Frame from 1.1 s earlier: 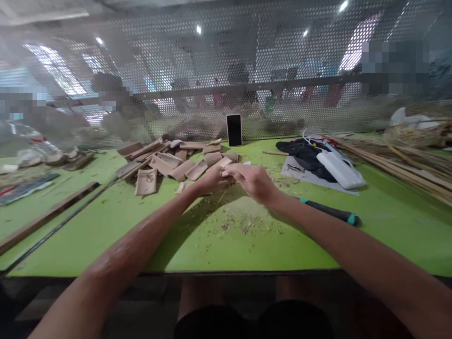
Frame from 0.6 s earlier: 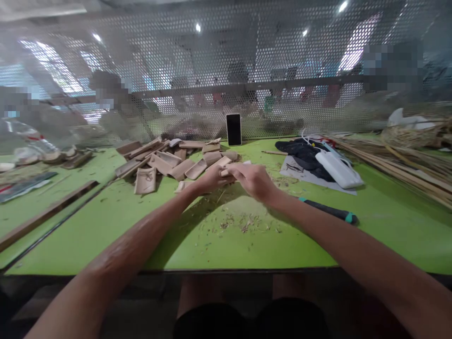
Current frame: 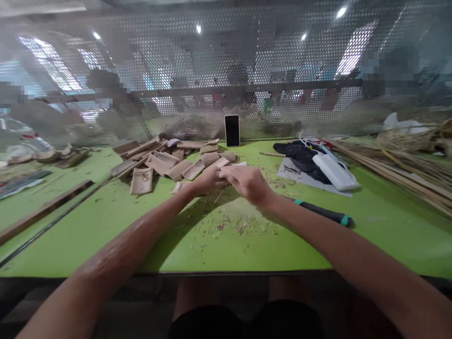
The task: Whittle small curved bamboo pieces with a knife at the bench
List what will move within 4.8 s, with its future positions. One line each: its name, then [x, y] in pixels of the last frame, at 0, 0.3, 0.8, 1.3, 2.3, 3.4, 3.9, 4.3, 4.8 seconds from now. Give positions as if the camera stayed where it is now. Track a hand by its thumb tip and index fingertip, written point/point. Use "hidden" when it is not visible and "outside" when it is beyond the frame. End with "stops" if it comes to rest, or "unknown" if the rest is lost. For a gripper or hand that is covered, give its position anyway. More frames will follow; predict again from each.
left hand: [232, 180]/[228, 183] [231, 179]/[229, 180] [227, 180]/[225, 183] [230, 181]/[228, 183] [232, 182]/[226, 185] [235, 176]/[236, 179] [237, 175]/[238, 177] [235, 176]/[232, 181] [233, 177]/[227, 182]
right hand: [229, 174]/[223, 173] [225, 178]/[218, 174] [222, 182]/[217, 183] [226, 179]/[218, 181] [230, 176]/[224, 177] [238, 166]/[233, 171] [240, 161]/[245, 176] [237, 162]/[240, 174] [231, 171]/[225, 169]

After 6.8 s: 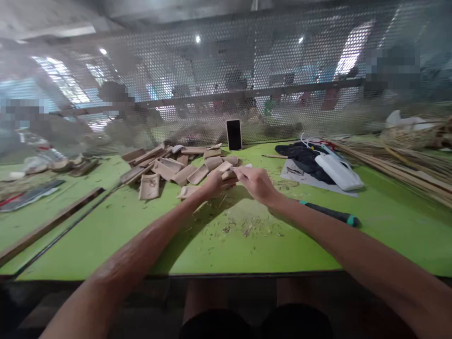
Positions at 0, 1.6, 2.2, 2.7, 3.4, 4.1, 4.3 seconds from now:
small curved bamboo piece: [229, 175] [232, 176] hidden hidden [238, 172] [233, 173] [230, 178]
small pale sandpaper piece: [240, 170] [244, 169] [240, 167] [252, 170] [256, 165] [252, 163] [236, 173]
right hand: [236, 169]/[232, 175] [237, 173]/[239, 180] [236, 174]/[238, 182] [246, 169]/[247, 177] [251, 162]/[250, 171] [250, 163]/[245, 166] [235, 179]/[227, 175]

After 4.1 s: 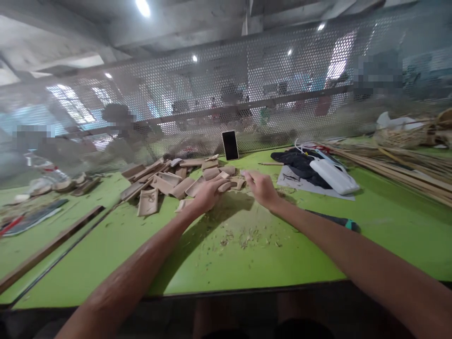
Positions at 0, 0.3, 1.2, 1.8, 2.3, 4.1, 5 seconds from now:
small curved bamboo piece: [228, 186] [226, 190] [227, 185] [228, 184] [227, 194] [226, 200] [224, 199]
small pale sandpaper piece: [246, 174] [230, 186] [232, 179] [243, 180] [244, 179] [232, 191] [232, 190]
left hand: [227, 188]/[233, 183] [230, 190]/[235, 189] [241, 191]/[238, 187] [239, 188]/[235, 186] [233, 182]/[232, 184] [223, 187]/[224, 196] [225, 188]/[225, 194]
right hand: [243, 174]/[240, 178] [229, 192]/[222, 188] [232, 187]/[224, 176] [240, 181]/[235, 179] [242, 179]/[236, 175] [232, 195]/[235, 199] [232, 195]/[236, 198]

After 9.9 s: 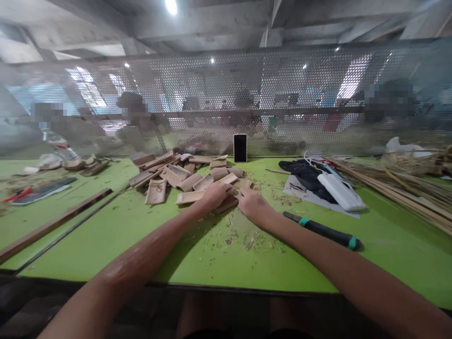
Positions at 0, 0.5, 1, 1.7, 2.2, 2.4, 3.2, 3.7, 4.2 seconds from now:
small curved bamboo piece: [227, 202] [226, 201] [225, 200] [224, 203] [224, 204] [224, 202] [226, 199] [230, 190] [236, 190]
small pale sandpaper piece: [237, 195] [237, 193] [234, 192] [231, 197] [230, 200] [231, 196] [236, 193] [243, 190] [250, 183]
left hand: [233, 189]/[230, 194] [231, 187]/[227, 193] [230, 188]/[228, 194] [231, 188]/[226, 193] [231, 187]/[227, 192] [231, 187]/[227, 192] [230, 185]/[224, 192] [230, 179]/[228, 182] [245, 196]/[240, 188]
right hand: [241, 200]/[242, 202] [241, 201]/[241, 202] [236, 200]/[237, 200] [233, 201]/[235, 203] [233, 202]/[233, 204] [234, 200]/[236, 203] [238, 194]/[239, 200] [239, 193]/[231, 180] [247, 186]/[242, 171]

